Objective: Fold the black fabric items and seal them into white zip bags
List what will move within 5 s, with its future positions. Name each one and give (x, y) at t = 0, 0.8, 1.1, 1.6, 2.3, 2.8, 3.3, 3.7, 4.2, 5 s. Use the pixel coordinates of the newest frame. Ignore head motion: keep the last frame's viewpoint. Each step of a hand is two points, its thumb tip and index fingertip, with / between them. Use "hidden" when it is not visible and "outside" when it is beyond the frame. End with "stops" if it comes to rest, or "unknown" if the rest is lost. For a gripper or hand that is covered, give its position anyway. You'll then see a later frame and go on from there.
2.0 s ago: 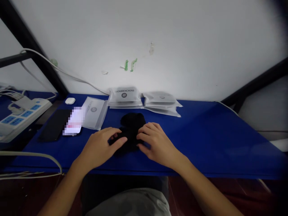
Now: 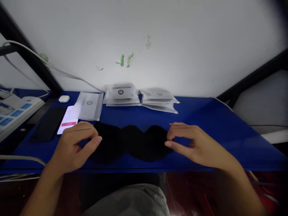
black fabric item: (130, 142) (129, 134) (132, 137) (131, 143) (130, 133) (128, 133) (129, 140) (131, 142) stops
left hand: (101, 133)/(99, 145) (121, 134)/(119, 135) (124, 143)/(122, 147) (119, 150)/(116, 146) (120, 134)/(115, 123) (121, 164)/(127, 167) (119, 156)/(119, 139) (125, 136)/(116, 119) (121, 135)/(114, 120) (108, 176)/(116, 156)
right hand: (163, 139)/(170, 145) (144, 127)/(139, 120) (150, 144)/(151, 146) (156, 131)/(155, 125) (173, 117)/(170, 116) (159, 127)/(155, 121) (154, 129)/(152, 121) (140, 135)/(142, 119) (147, 135)/(147, 121) (146, 177)/(139, 157)

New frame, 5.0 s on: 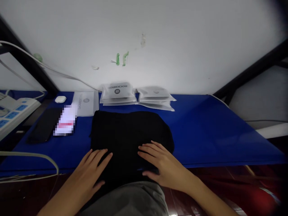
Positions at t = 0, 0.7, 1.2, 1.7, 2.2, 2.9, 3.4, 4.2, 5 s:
black fabric item: (130, 140) (130, 137) (130, 131) (130, 131) (130, 131) (130, 131) (129, 130) (128, 124) (129, 122)
left hand: (105, 175)/(113, 155) (95, 161)/(105, 156) (98, 156)/(105, 148) (99, 155)/(106, 147) (97, 155)/(105, 146) (97, 152)/(104, 146) (97, 148)/(101, 143) (110, 132)/(111, 123) (106, 133)/(113, 128)
right hand: (142, 174)/(136, 155) (148, 157)/(138, 153) (146, 153)/(138, 147) (145, 152)/(138, 146) (144, 154)/(139, 147) (146, 149)/(139, 145) (147, 146)/(143, 145) (140, 131)/(137, 124) (147, 133)/(140, 129)

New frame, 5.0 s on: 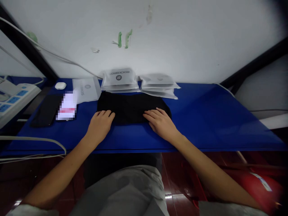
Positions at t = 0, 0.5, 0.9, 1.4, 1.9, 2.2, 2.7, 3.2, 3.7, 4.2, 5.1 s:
black fabric item: (131, 109) (130, 125) (130, 123) (126, 117) (123, 118) (121, 122) (121, 125) (127, 130) (131, 132) (133, 130) (136, 122)
left hand: (108, 119)/(115, 115) (101, 137)/(108, 135) (102, 121)/(103, 117) (104, 124)/(107, 116) (107, 134)/(105, 124) (109, 146)/(106, 134) (113, 149)/(110, 136) (122, 162)/(121, 139) (118, 155)/(126, 147) (121, 153)/(127, 147) (132, 133)/(132, 122)
right hand: (149, 119)/(142, 116) (156, 136)/(146, 134) (153, 120)/(151, 120) (137, 115)/(139, 109) (137, 118)/(136, 108) (134, 113)/(131, 107) (136, 109)/(132, 103) (138, 107)/(133, 100) (135, 144)/(132, 131) (139, 160)/(130, 147) (143, 138)/(142, 131)

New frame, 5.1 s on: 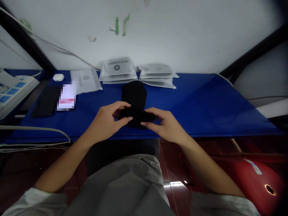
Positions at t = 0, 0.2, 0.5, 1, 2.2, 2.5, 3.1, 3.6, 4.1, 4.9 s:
black fabric item: (135, 108) (135, 102) (134, 99) (134, 95) (126, 100) (123, 97) (126, 96) (126, 89) (125, 90) (123, 94)
left hand: (131, 118)/(131, 107) (132, 105)/(130, 97) (127, 100)/(128, 95) (125, 118)/(133, 109) (118, 97)/(116, 89) (119, 104)/(120, 102) (124, 108)/(126, 107) (122, 107)/(125, 103) (122, 107)/(125, 104) (118, 103)/(121, 103)
right hand: (142, 123)/(140, 116) (140, 108)/(141, 103) (141, 104)/(141, 96) (138, 124)/(133, 108) (133, 94)/(134, 90) (126, 111)/(125, 104) (137, 103)/(128, 102) (131, 105)/(129, 102) (132, 105)/(127, 100) (130, 102)/(126, 98)

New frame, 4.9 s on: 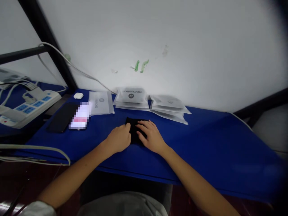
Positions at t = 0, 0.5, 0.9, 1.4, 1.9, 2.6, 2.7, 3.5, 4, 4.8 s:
empty white zip bag: (101, 103) (101, 103) (101, 103) (101, 103) (98, 123) (102, 129) (99, 129) (99, 129) (102, 128) (102, 123)
filled white zip bag: (131, 95) (131, 95) (131, 95) (131, 95) (131, 95) (131, 95) (131, 95) (137, 93) stops
left hand: (128, 131)/(129, 131) (118, 115)/(116, 116) (118, 110)/(114, 109) (111, 109)/(109, 109) (99, 139)/(102, 138) (114, 128)/(112, 120) (121, 116)/(118, 103) (128, 104)/(128, 91) (113, 142)/(110, 129) (100, 131)/(103, 129)
right hand: (139, 132)/(135, 127) (139, 131)/(136, 126) (140, 132)/(135, 126) (139, 132)/(135, 126) (141, 133)/(136, 127) (143, 133)/(137, 128) (142, 130)/(137, 125) (139, 106)/(137, 97) (137, 135)/(136, 127) (134, 146)/(137, 128)

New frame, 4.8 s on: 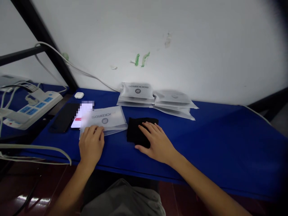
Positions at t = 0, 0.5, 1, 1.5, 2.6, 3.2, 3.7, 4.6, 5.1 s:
black fabric item: (139, 131) (139, 133) (137, 149) (135, 162) (133, 162) (133, 154) (133, 154) (130, 161) (130, 152)
empty white zip bag: (103, 122) (104, 118) (113, 118) (119, 121) (118, 118) (117, 117) (120, 118) (121, 120) (122, 119)
left hand: (101, 130)/(104, 128) (97, 125)/(101, 120) (112, 126)/(115, 123) (120, 131)/(123, 128) (121, 129)/(122, 128) (119, 127)/(120, 127) (115, 126)/(121, 121) (121, 129)/(123, 128) (124, 128)/(122, 130)
right hand: (136, 145)/(138, 126) (137, 150)/(138, 126) (139, 170)/(134, 140) (142, 181)/(131, 154) (140, 175)/(131, 152) (141, 166)/(130, 147) (146, 160)/(129, 142) (139, 167)/(127, 164) (135, 155)/(125, 153)

